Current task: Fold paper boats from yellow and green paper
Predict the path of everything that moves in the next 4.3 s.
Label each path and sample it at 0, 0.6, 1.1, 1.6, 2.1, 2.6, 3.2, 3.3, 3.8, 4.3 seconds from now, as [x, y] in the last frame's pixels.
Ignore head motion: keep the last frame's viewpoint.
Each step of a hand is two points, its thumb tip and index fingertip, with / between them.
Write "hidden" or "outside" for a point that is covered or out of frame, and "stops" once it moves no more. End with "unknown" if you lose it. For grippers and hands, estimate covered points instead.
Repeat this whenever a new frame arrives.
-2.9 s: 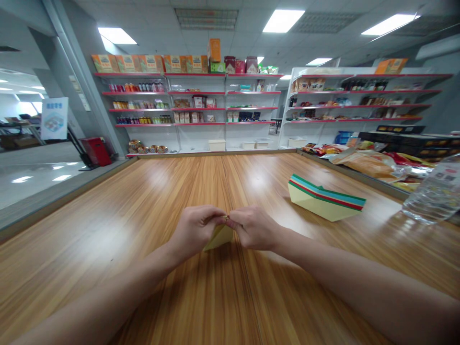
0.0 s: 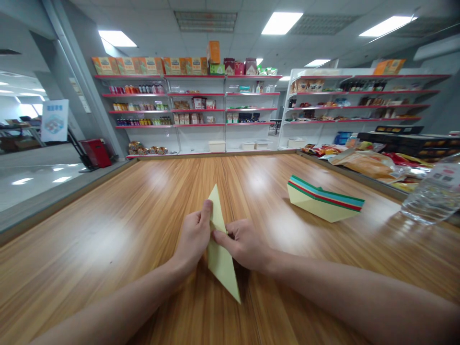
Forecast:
yellow paper boat: [221, 249] [216, 264] [225, 240] [229, 234] [218, 219] [225, 237] [221, 236] [221, 236] [220, 242] [215, 262]
left hand: [216, 204]/[211, 229] [215, 203]/[212, 228] [226, 208]/[231, 240] [227, 213]/[227, 239] [225, 230]/[222, 242] [223, 214]/[222, 231] [219, 210]/[217, 231] [220, 210]/[218, 230] [222, 211]/[224, 235] [228, 213]/[224, 238]
right hand: [215, 232]/[234, 248] [213, 233]/[232, 257] [224, 212]/[231, 232] [232, 206]/[236, 223] [230, 208]/[230, 216] [223, 219]/[234, 237] [215, 250]/[230, 274] [214, 249]/[232, 271] [220, 225]/[231, 249] [228, 211]/[240, 235]

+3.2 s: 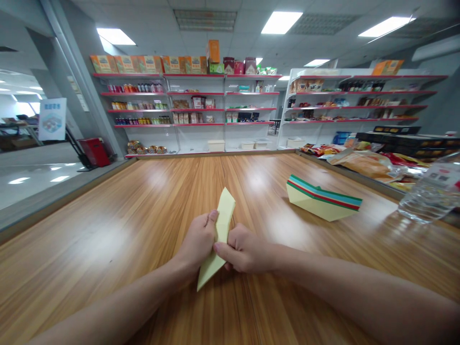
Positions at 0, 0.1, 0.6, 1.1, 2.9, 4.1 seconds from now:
yellow paper boat: [221, 236] [221, 235] [220, 241] [214, 261] [213, 253] [218, 239]
left hand: [218, 210]/[217, 230] [219, 209]/[217, 230] [221, 211]/[223, 235] [227, 213]/[223, 237] [218, 206]/[213, 235] [224, 216]/[227, 241]
right hand: [214, 249]/[229, 273] [213, 249]/[231, 270] [220, 225]/[230, 248] [228, 210]/[239, 235] [210, 285]/[223, 313] [241, 195]/[248, 218]

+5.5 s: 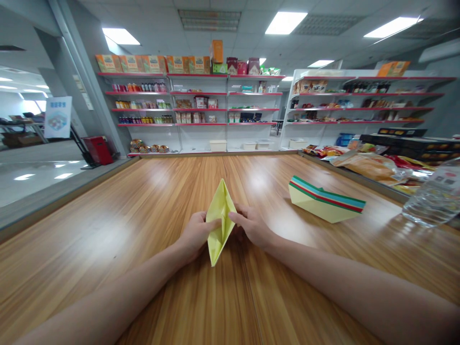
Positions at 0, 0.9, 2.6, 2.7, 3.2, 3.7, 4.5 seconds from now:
stack of multicolored paper boats: [326, 201] [326, 201] [305, 204] [297, 206] [248, 218] stops
left hand: [228, 221]/[230, 220] [214, 205]/[226, 208] [212, 205]/[223, 210] [213, 205]/[225, 211] [217, 205]/[230, 206] [219, 208]/[227, 204] [218, 208]/[225, 205]
right hand: [230, 214]/[222, 213] [234, 208]/[233, 200] [287, 198]/[295, 194] [280, 205]/[285, 197] [239, 199]/[236, 199] [242, 197]/[238, 197] [243, 196]/[238, 198]

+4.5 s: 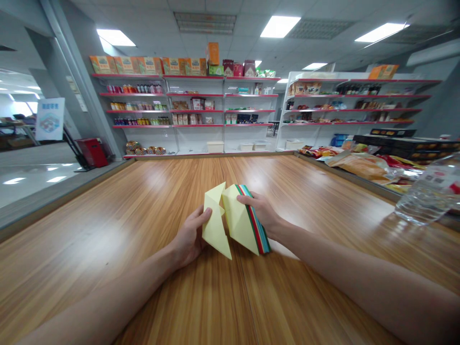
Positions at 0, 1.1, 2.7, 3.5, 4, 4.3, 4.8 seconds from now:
yellow paper boat: [215, 223] [205, 225] [207, 237] [208, 245] [208, 251] [208, 253] [212, 259]
stack of multicolored paper boats: [244, 219] [234, 221] [240, 235] [240, 241] [240, 244] [243, 240] [244, 246]
left hand: [213, 210]/[220, 207] [199, 205]/[213, 206] [202, 204]/[206, 196] [207, 206]/[209, 196] [208, 207]/[214, 199] stops
right hand: [238, 198]/[234, 200] [241, 211]/[234, 207] [229, 219]/[224, 206] [225, 229]/[221, 212] [227, 239]/[218, 219] [231, 236]/[218, 218] [231, 241]/[218, 216]

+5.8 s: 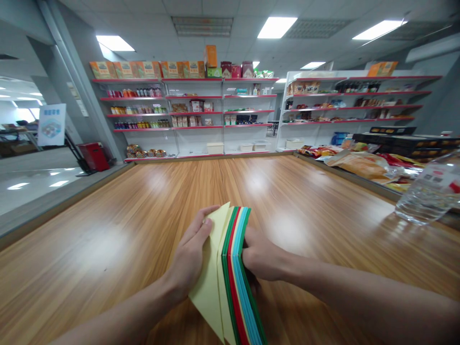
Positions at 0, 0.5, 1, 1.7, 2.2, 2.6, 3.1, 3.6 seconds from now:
yellow paper boat: [211, 274] [214, 277] [211, 253] [204, 226] [208, 231] [206, 226] [216, 231] [219, 230]
stack of multicolored paper boats: [237, 270] [239, 272] [231, 249] [210, 210] [211, 215] [212, 209] [218, 213] [219, 212]
left hand: [213, 217]/[217, 207] [211, 227]/[213, 213] [217, 219]/[208, 199] [195, 201]/[197, 198] [190, 201]/[191, 202] [190, 202]/[194, 199] [204, 216]/[201, 203] [206, 213]/[206, 207]
right hand: [233, 264]/[223, 267] [232, 272]/[212, 269] [223, 241]/[219, 241] [225, 227]/[228, 196] [233, 215]/[228, 201] [233, 217]/[238, 191] [234, 216]/[228, 208] [234, 210]/[230, 204]

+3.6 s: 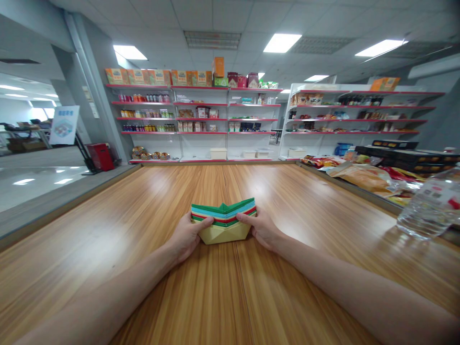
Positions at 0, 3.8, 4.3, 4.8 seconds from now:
yellow paper boat: [224, 234] hidden hidden [198, 227]
stack of multicolored paper boats: [224, 217] hidden hidden [211, 224]

